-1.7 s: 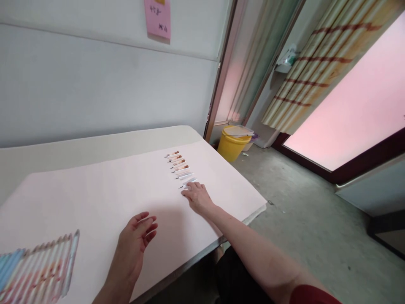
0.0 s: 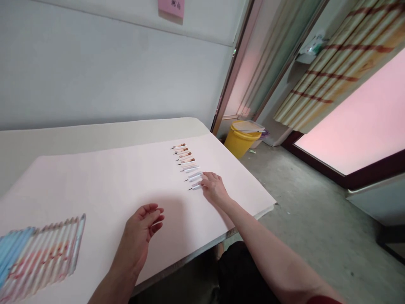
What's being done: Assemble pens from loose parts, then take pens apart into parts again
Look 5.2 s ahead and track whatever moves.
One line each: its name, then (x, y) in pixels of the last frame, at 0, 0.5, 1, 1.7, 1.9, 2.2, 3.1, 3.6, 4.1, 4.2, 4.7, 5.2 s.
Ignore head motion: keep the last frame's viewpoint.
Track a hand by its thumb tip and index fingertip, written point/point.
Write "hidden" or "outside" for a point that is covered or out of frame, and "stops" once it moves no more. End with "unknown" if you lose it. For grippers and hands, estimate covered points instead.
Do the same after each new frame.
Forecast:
grey-blue gel pen: (78, 243) (78, 243) (78, 243) (78, 243) (78, 243) (78, 243) (132, 219) (149, 216) (144, 208) (143, 210) (145, 210) (148, 210)
left hand: (161, 210)/(157, 207) (159, 210)/(157, 207) (160, 210)/(158, 206) (152, 215)/(153, 206) (149, 216)/(151, 212) (120, 230)/(122, 228) (131, 212)/(130, 204) (136, 202)/(143, 200) (140, 205)/(142, 200) (139, 205)/(140, 204) (136, 203)/(138, 199) (137, 206)/(137, 201)
right hand: (207, 186)/(201, 186) (208, 186)/(202, 184) (207, 186)/(201, 186) (146, 222)/(140, 223) (155, 221)/(147, 221) (157, 219)/(152, 220) (150, 219)/(148, 223) (150, 213)/(145, 227) (149, 215)/(153, 227) (148, 214)/(155, 225) (151, 214)/(161, 224) (153, 217)/(159, 221)

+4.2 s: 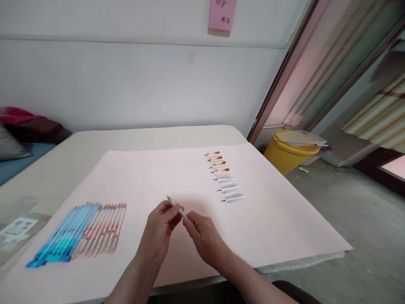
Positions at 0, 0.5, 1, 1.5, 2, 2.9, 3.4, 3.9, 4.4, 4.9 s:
grey-blue gel pen: (180, 211) (182, 211) (184, 212) (185, 213) (188, 212) (191, 212) (191, 209) (190, 207) (190, 210) (188, 210)
left hand: (178, 205)/(178, 204) (176, 203)/(177, 199) (177, 206)/(176, 201) (178, 206)/(178, 198) (177, 205)/(177, 203) (177, 204)/(177, 205) (165, 197)/(167, 201) (162, 196)/(163, 198) (172, 201)/(175, 205) (171, 203)/(173, 205)
right hand: (185, 217)/(191, 230) (188, 217)/(197, 230) (190, 221)/(195, 227) (192, 218)/(192, 224) (195, 217)/(193, 221) (200, 216)/(196, 219) (202, 214)/(198, 216) (204, 213)/(200, 213) (210, 214)/(202, 212) (213, 211)/(204, 209)

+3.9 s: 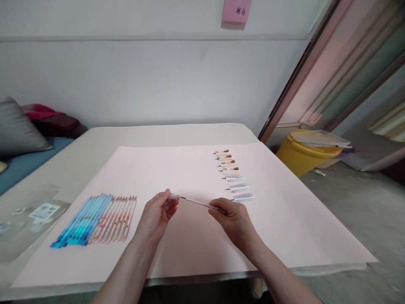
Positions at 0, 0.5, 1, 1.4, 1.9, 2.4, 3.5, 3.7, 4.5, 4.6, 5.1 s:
grey-blue gel pen: (199, 203) (198, 206) (196, 206) (195, 206) (196, 203) (204, 195) (197, 211) (201, 214) (200, 215) (198, 212) (198, 211)
left hand: (171, 191)/(172, 193) (180, 197)/(183, 201) (180, 198)/(181, 201) (178, 196)/(179, 199) (179, 196)/(179, 198) (179, 197)/(181, 198) (194, 206)/(193, 208) (200, 209)/(199, 211) stops
right hand: (213, 209)/(209, 210) (219, 212)/(211, 209) (221, 208)/(212, 206) (208, 207)/(211, 206) (212, 207)/(214, 210) (220, 200)/(223, 204) (212, 205)/(210, 207) (214, 209)/(209, 206) (204, 212)/(201, 209) (205, 213)/(200, 207) (202, 215)/(199, 205)

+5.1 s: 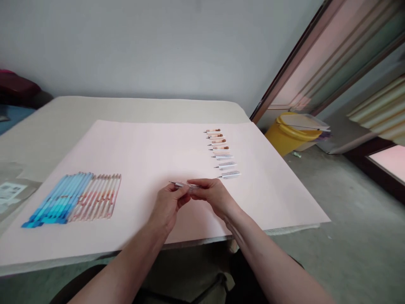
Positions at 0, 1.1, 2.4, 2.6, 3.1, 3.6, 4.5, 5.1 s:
grey-blue gel pen: (186, 187) (195, 183) (233, 187) stops
pink and white gel pen: (115, 195) (115, 195) (115, 195) (115, 195) (115, 195) (115, 195) (115, 195) (141, 194)
left hand: (189, 185)/(187, 186) (189, 182)/(185, 181) (190, 184)/(187, 182) (189, 185)/(187, 181) (189, 184)/(186, 180) (190, 184)/(187, 181) (166, 182)/(168, 179) unknown
right hand: (190, 190)/(188, 181) (201, 180)/(202, 177) (243, 182)/(241, 179) (250, 185)/(247, 181) (247, 189)/(241, 182) (241, 187)/(234, 183) (187, 191)/(187, 193) (192, 203)/(187, 206)

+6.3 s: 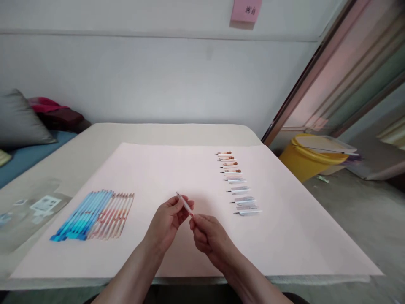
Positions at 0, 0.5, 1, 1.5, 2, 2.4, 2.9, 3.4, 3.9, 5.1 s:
pink and white gel pen: (189, 209) (188, 212) (189, 211) (189, 210) (189, 212) (189, 211) (189, 211) (187, 212) (186, 211) (199, 209)
left hand: (183, 198)/(186, 199) (183, 200)/(181, 201) (182, 200)/(180, 194) (183, 202)/(180, 192) (181, 198)/(182, 194) (183, 201)/(183, 194) (184, 204)/(184, 196) (181, 201)/(177, 201) (177, 198)/(173, 200) (176, 197)/(172, 199)
right hand: (194, 215)/(194, 227) (192, 219)/(191, 231) (194, 220)/(193, 230) (194, 219)/(194, 230) (194, 219)/(194, 230) (195, 218)/(195, 230) (195, 219)/(195, 229) (195, 221)/(194, 231) (197, 219)/(195, 226) (213, 218)/(216, 214)

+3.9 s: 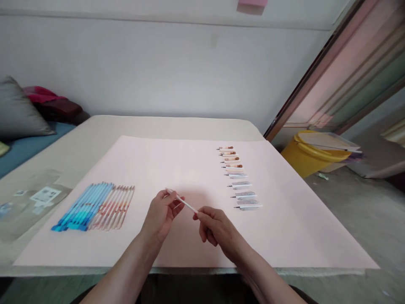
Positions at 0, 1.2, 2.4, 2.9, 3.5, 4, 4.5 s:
pink and white gel pen: (187, 204) (200, 203) (196, 210) (200, 214) (198, 212) (195, 206) (201, 208)
left hand: (178, 192)/(174, 193) (177, 191)/(173, 193) (195, 205)/(194, 206) (202, 208)/(202, 209) (197, 206)/(196, 208) (196, 204)/(194, 206) (198, 203)/(194, 202)
right hand: (198, 212)/(196, 219) (214, 212)/(217, 208) (210, 204)/(204, 209) (200, 207)/(199, 210) (200, 208)/(196, 206) (197, 210)/(194, 203) (204, 212)/(200, 203)

